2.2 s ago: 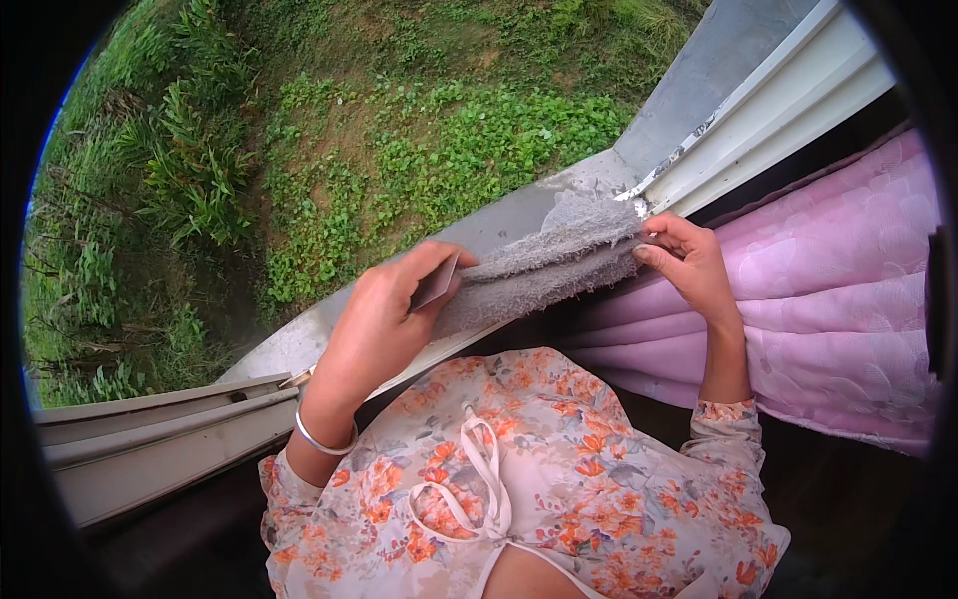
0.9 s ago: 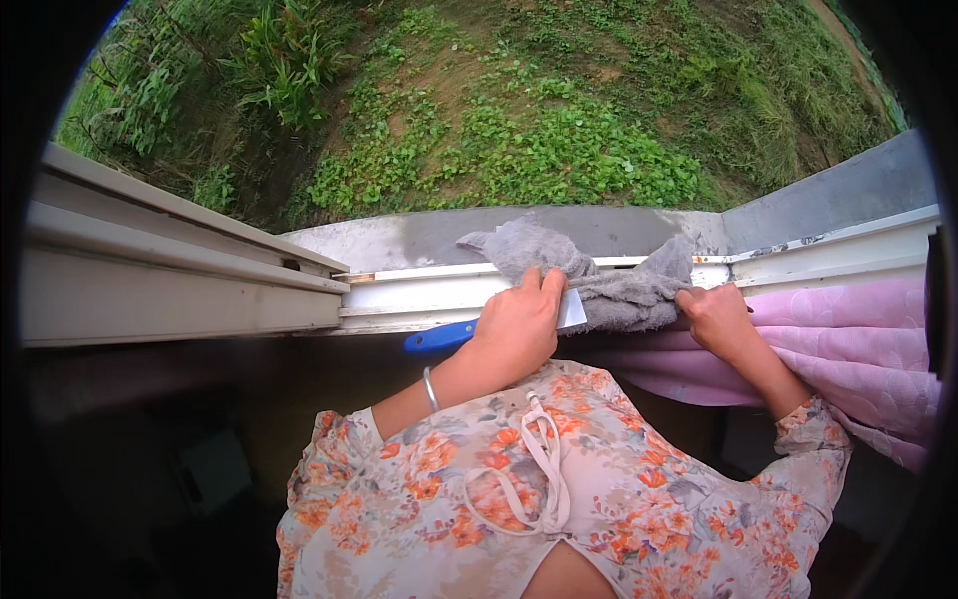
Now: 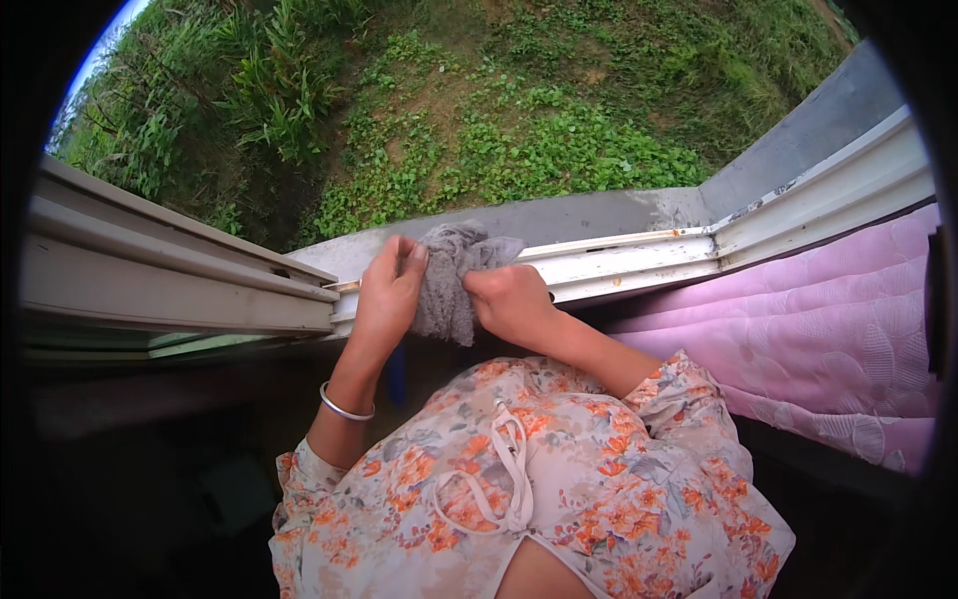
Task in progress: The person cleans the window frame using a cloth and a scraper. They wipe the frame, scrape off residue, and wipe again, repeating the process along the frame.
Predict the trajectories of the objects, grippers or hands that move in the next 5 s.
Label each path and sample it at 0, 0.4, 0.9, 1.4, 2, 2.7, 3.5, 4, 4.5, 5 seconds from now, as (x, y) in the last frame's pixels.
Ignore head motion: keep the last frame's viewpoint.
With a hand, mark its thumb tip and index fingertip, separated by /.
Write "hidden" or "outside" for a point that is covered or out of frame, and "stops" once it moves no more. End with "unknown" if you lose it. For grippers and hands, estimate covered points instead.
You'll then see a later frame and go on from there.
gray cleaning cloth: (449, 277) (500, 65) (384, 154) (288, 496) (286, 434) (307, 362) (339, 384) (386, 383) (402, 373) (413, 363)
blue-handled scraper: (395, 352) (449, 48) (317, 214) (144, 517) (199, 471) hidden hidden hidden (330, 358) (357, 339)
thin metal spoon: hidden (546, 36) (526, 210) (492, 231) (335, 192) hidden hidden hidden (802, 223) (767, 199)
white sliding window sash: (180, 228) (180, 228) (180, 228) (180, 228) (180, 228) (194, 206) (268, 158) (434, 122) (471, 103) (471, 103)
left hand: (422, 246)/(417, 255) (453, 86)/(432, 81) (303, 75)/(303, 89) unknown
right hand: (476, 293)/(479, 292) (521, 115)/(519, 120) (552, 218)/(536, 206) (520, 244)/(498, 230) (329, 238)/(319, 221) (233, 304)/(219, 246) (454, 233)/(411, 184) (760, 181)/(712, 142) (774, 199)/(790, 191) (751, 166)/(770, 159)

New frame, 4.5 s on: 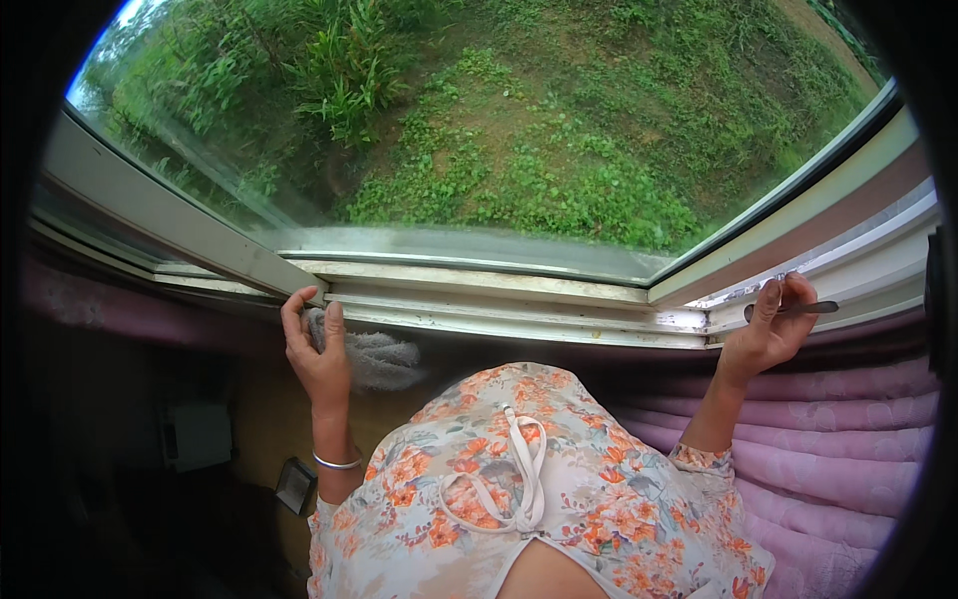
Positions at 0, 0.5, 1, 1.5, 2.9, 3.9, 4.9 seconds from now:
gray cleaning cloth: (374, 359) (386, 353) (490, 342) (518, 330) (584, 247) (616, 251) (725, 330)
blue-handled scraper: (314, 326) (343, 317) (474, 314) (450, 258) (458, 268) (483, 276) (421, 272)
thin metal spoon: (793, 310) (756, 277) (656, 282) (535, 290) (458, 270) (488, 274) (423, 271)
left hand: (334, 300)/(317, 288) (368, 298)/(362, 297) (522, 318)/(520, 296) (511, 239)/(496, 252) (487, 244)/(478, 257) (499, 251)/(491, 256) (451, 249)/(440, 259)
right hand: (769, 281)/(788, 275) (748, 242)/(767, 237) (510, 327)/(509, 310) (540, 396)/(514, 315) (609, 242)/(617, 263) (634, 249)/(641, 260) (746, 345)/(755, 326)

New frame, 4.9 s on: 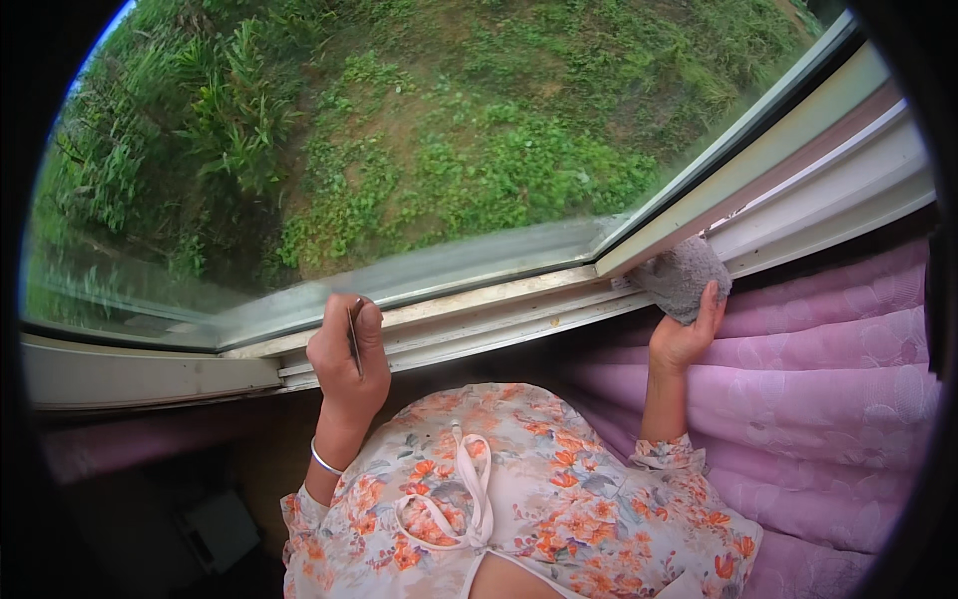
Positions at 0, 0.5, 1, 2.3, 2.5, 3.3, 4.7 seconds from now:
gray cleaning cloth: (681, 277) (615, 288) (411, 323) (622, 299) (626, 295) (633, 301) (285, 424)
blue-handled scraper: (355, 337) (360, 401) (289, 434) (252, 424) (254, 437) (323, 417) (142, 446)
thin metal spoon: (356, 335) (365, 394) (290, 434) hidden hidden hidden hidden
white sliding window sash with latch: (142, 379) (142, 379) (142, 379) (142, 379) (142, 379) (142, 379) (112, 303)
left hand: (375, 303)/(369, 316) (367, 363)/(362, 371) (296, 401)/(297, 407) (255, 405)/(268, 408) (257, 415)/(268, 418) (334, 403)/(335, 401) (117, 427)/(112, 418)
right hand: (707, 287)/(710, 264) (583, 289)/(592, 275) (366, 363)/(352, 354) (649, 230)/(692, 247) (657, 226)/(703, 242) (685, 216)/(711, 214) (277, 363)/(297, 338)

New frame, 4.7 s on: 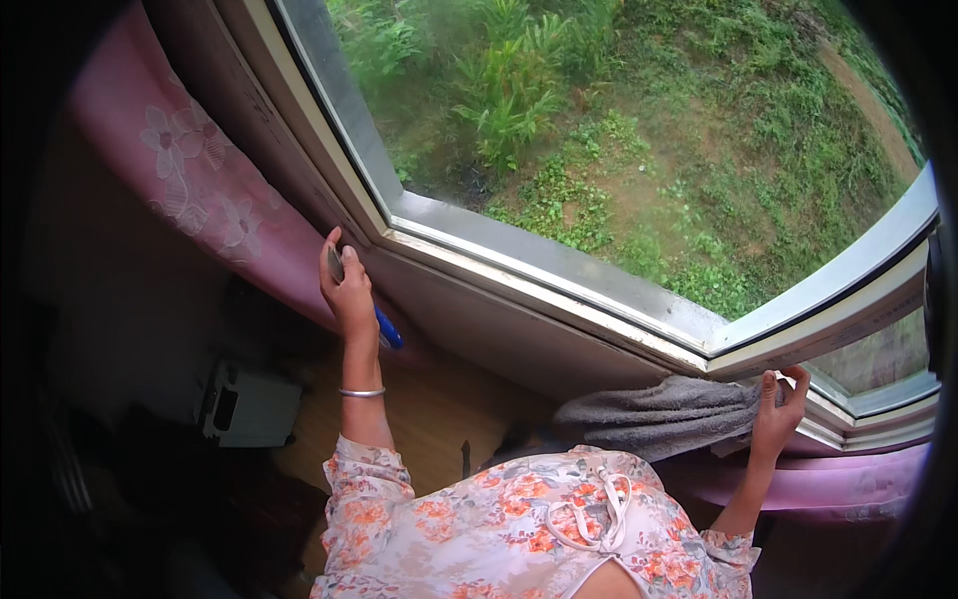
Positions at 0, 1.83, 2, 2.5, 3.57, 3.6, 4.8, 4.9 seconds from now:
gray cleaning cloth: (666, 416) (779, 447) (816, 437) (796, 460) (673, 421) (665, 407) (626, 335) (622, 328)
blue-handled scraper: (367, 302) (822, 398) (843, 479) (715, 374) (642, 280) (645, 279) (556, 223) (553, 219)
thin metal spoon: hidden hidden hidden hidden (645, 302) (649, 296) (545, 224) (544, 220)
white sliding window sash with latch: (614, 157) (836, 180) (805, 195) (848, 321) (793, 292) stops
left hand: (348, 248)/(344, 232) (836, 420)/(846, 401) (830, 480)/(842, 468) (735, 370)/(737, 368) (647, 248)/(657, 263) (648, 243)/(658, 259) (538, 169)/(552, 176) (533, 169)/(546, 176)
right hand: (771, 374)/(786, 366) (832, 407)/(852, 415) (851, 414)/(857, 427) (823, 427)/(822, 432) (668, 418)/(673, 403) (661, 414)/(668, 395) (570, 282)/(597, 263) (568, 280)/(601, 254)

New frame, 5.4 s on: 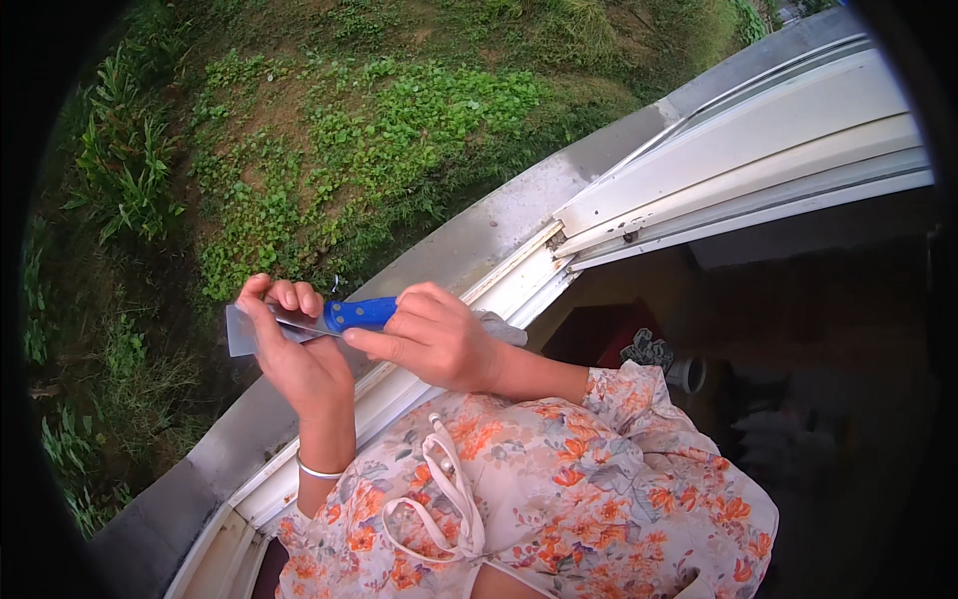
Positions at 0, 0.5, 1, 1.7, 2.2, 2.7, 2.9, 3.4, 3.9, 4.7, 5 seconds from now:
gray cleaning cloth: (500, 329) (482, 362) (504, 342) stops
blue-handled scraper: (332, 317) (394, 352) (394, 360) stops
thin metal spoon: (314, 331) (405, 235) (590, 251) (555, 262) (551, 260) (561, 271) (556, 264) (548, 259) (545, 273) (547, 259) (534, 288)
left hand: (236, 299)/(263, 277) (451, 343)/(453, 320) (453, 361)/(477, 330) (459, 356)/(477, 331) (457, 360)/(477, 329) stops
right hand: (385, 350)/(358, 335) (455, 264)/(447, 243) (617, 271)/(599, 256) (573, 262)/(562, 256) (561, 284)/(548, 281) (574, 290)/(561, 289) (554, 309)/(553, 307) (545, 299)/(549, 301) (551, 302)/(531, 285) (549, 289)/(545, 287) (531, 318)/(534, 308)

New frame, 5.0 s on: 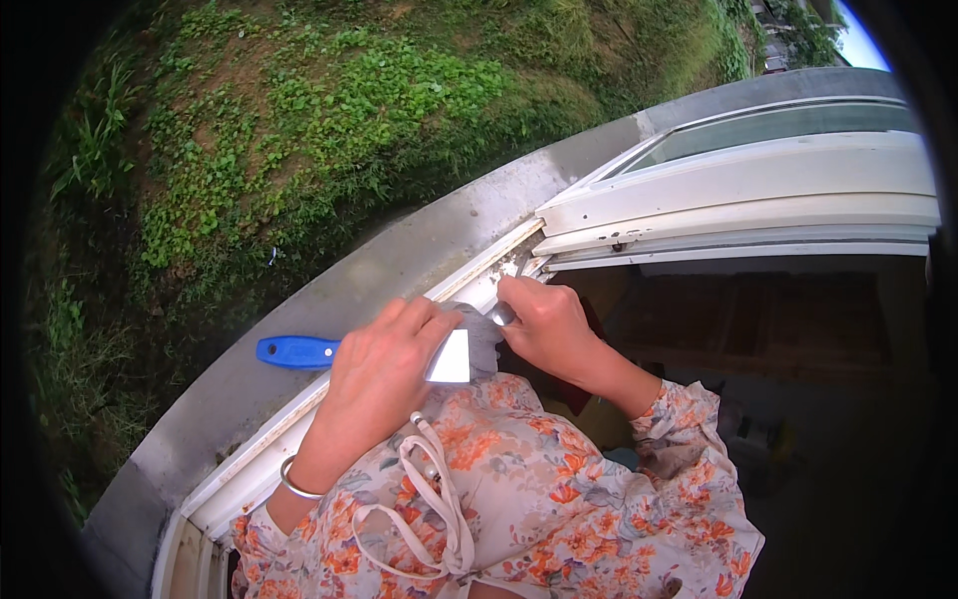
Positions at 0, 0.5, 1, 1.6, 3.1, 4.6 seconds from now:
gray cleaning cloth: (479, 338) (479, 338) (478, 339) (471, 341) (441, 348) (441, 348)
blue-handled scraper: (362, 353) (361, 355) (361, 355) (358, 350) (402, 290) (499, 266)
thin metal spoon: (515, 285) (536, 264) (539, 260) (561, 291) (492, 350) (493, 348)
left hand: (429, 359)/(454, 321) (430, 357)/(452, 321) (428, 358)/(453, 322) (417, 351)/(452, 311) (456, 276)/(452, 269) (493, 281)/(481, 292)
right hand: (508, 315)/(515, 305) (531, 289)/(535, 297) (534, 290)/(540, 294) (570, 296)/(575, 298) (493, 334)/(485, 307) (489, 336)/(483, 311)

